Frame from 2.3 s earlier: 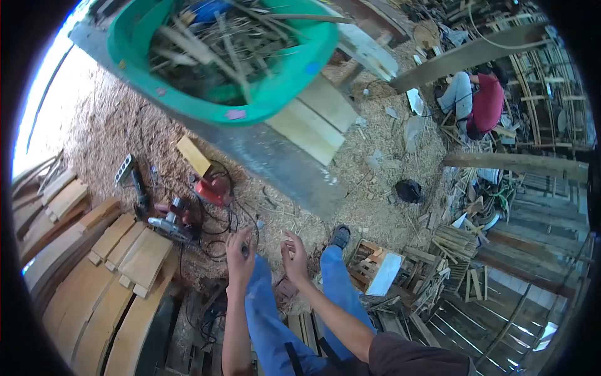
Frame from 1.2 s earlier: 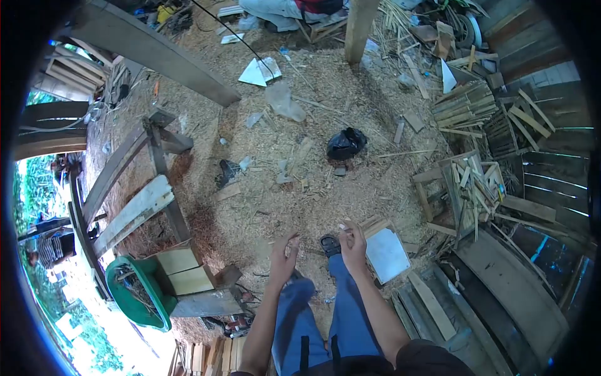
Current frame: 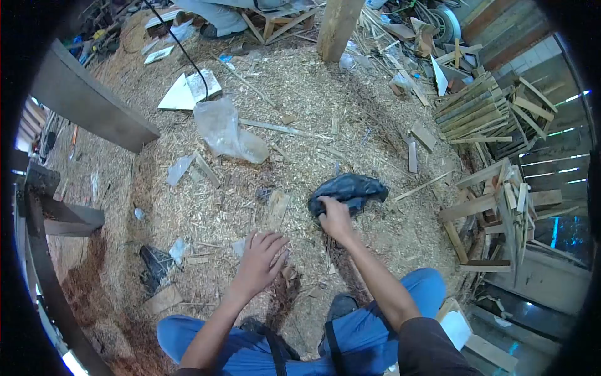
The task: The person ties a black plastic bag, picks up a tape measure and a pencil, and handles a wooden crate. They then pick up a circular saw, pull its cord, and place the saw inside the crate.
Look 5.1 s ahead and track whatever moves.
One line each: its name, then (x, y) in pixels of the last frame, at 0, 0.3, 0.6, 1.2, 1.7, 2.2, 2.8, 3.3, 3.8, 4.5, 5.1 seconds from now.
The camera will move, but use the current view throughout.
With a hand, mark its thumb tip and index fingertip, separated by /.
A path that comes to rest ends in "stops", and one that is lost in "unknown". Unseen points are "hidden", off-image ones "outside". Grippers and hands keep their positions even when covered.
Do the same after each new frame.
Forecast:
black plastic bag: (347, 192) (326, 214) (304, 228) (298, 237) (311, 231) (310, 229) (314, 235) (303, 242) (282, 249) (533, 265) hidden
left hand: (284, 255)/(287, 239) (288, 242)/(291, 225) (303, 262)/(306, 247) (296, 262)/(294, 227) (302, 239)/(308, 213) (303, 236)/(306, 203) (312, 235)/(310, 204) (295, 249)/(294, 231) (284, 255)/(278, 217) (467, 352)/(497, 230) unknown
right hand: (320, 214)/(320, 197) (297, 271)/(290, 260) (310, 252)/(309, 237) (312, 244)/(304, 229) (321, 234)/(318, 216) (324, 245)/(313, 234) (330, 233)/(324, 205) (311, 259)/(304, 223) (289, 254)/(277, 237) (531, 310)/(549, 257) unknown

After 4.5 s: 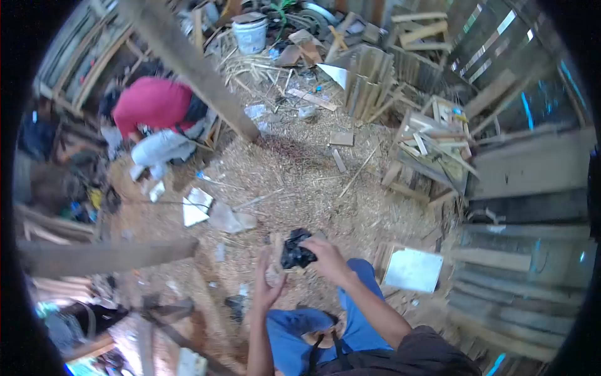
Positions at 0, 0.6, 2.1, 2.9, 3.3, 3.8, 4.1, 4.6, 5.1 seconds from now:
black plastic bag: (297, 249) (488, 360) hidden hidden hidden hidden hidden hidden hidden
long dark metal file: hidden hidden hidden hidden hidden hidden (468, 175) (528, 181) (570, 290)
left hand: (284, 275)/(264, 252) outside/(505, 348) unknown
right hand: (310, 261)/(302, 245) outside/(498, 359) unknown

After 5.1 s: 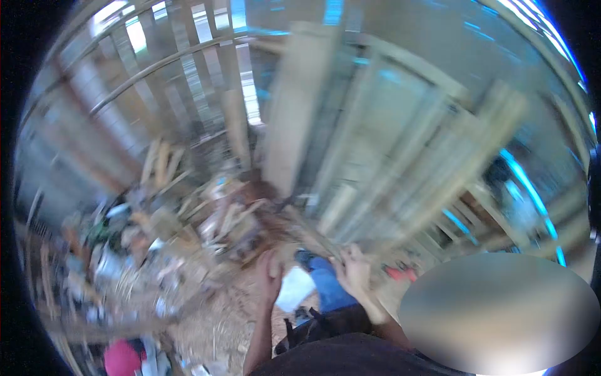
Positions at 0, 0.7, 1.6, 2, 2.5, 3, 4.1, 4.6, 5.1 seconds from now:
long dark metal file: (316, 235) (499, 266) (493, 185) stops
blue and pink tape measure: (222, 181) (222, 181) (222, 181) (222, 181) (222, 181) (222, 181) (222, 181) (223, 179) (199, 177)
yellow-handled pliers: (225, 184) (225, 184) (225, 184) (225, 184) (225, 184) (225, 184) (225, 184) (226, 184) (210, 184)
left hand: (283, 266)/(274, 252) (441, 275)/(444, 268) (468, 252)/(469, 242) (400, 285)/(398, 273) (226, 333)/(218, 325) (179, 292)/(175, 285) (195, 192)/(196, 187) (220, 186)/(224, 177) (200, 181)/(197, 171)
right hand: (335, 261)/(338, 247) (495, 283)/(500, 282) (512, 240)/(517, 235) (439, 265)/(438, 255) (259, 320)/(256, 312) (216, 275)/(215, 268) (209, 196)/(212, 191) (223, 187)/(225, 185) (210, 188)/(211, 185)

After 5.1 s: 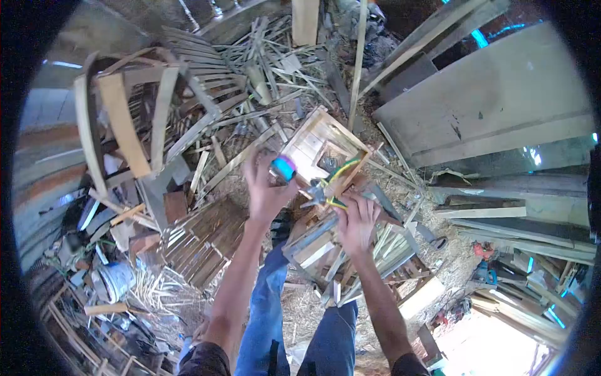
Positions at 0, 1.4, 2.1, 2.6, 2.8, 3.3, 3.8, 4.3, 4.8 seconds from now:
blue and pink tape measure: (284, 168) outside outside (519, 346) (532, 335) (574, 289) (575, 274) stops
yellow-handled pliers: (329, 188) outside outside (503, 349) (519, 341) (552, 314) (569, 292) (573, 283) (571, 284)
left hand: (289, 178)/(276, 149) outside outside (521, 350)/(523, 345) (534, 338)/(536, 333) unknown
right hand: (337, 209)/(342, 199) outside outside (501, 352)/(502, 351) (516, 346)/(516, 345) (550, 318)/(551, 317) (568, 294)/(570, 293) (571, 286)/(575, 283) (566, 289)/(571, 286)

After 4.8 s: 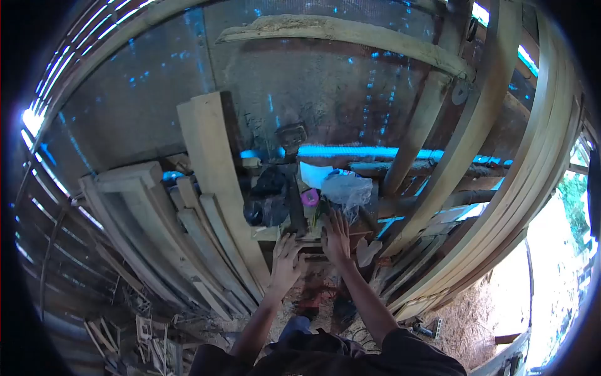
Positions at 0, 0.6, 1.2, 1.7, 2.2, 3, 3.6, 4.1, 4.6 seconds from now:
left hand: (301, 256)/(302, 244) outside/(268, 369) outside outside outside outside outside outside outside
right hand: (325, 230)/(325, 213) (298, 359)/(291, 349) outside outside outside outside outside/(140, 374) (137, 372)/(134, 366) outside/(136, 375)

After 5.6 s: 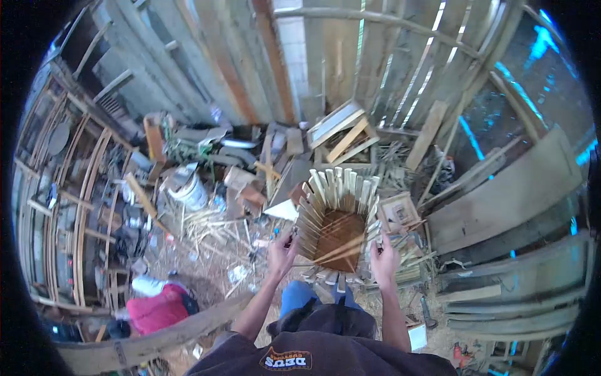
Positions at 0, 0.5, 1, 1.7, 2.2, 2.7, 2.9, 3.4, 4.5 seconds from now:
slatted wooden crate: (338, 228) (352, 244) (353, 277) (418, 343) outside outside outside outside (480, 352)
left hand: (296, 237)/(293, 227) (291, 234)/(291, 219) (299, 271)/(301, 255) (408, 362)/(414, 350) outside outside outside outside (491, 351)/(494, 347)
right hand: (374, 243)/(381, 230) (382, 277)/(397, 261) (380, 322)/(393, 312) outside outside unknown

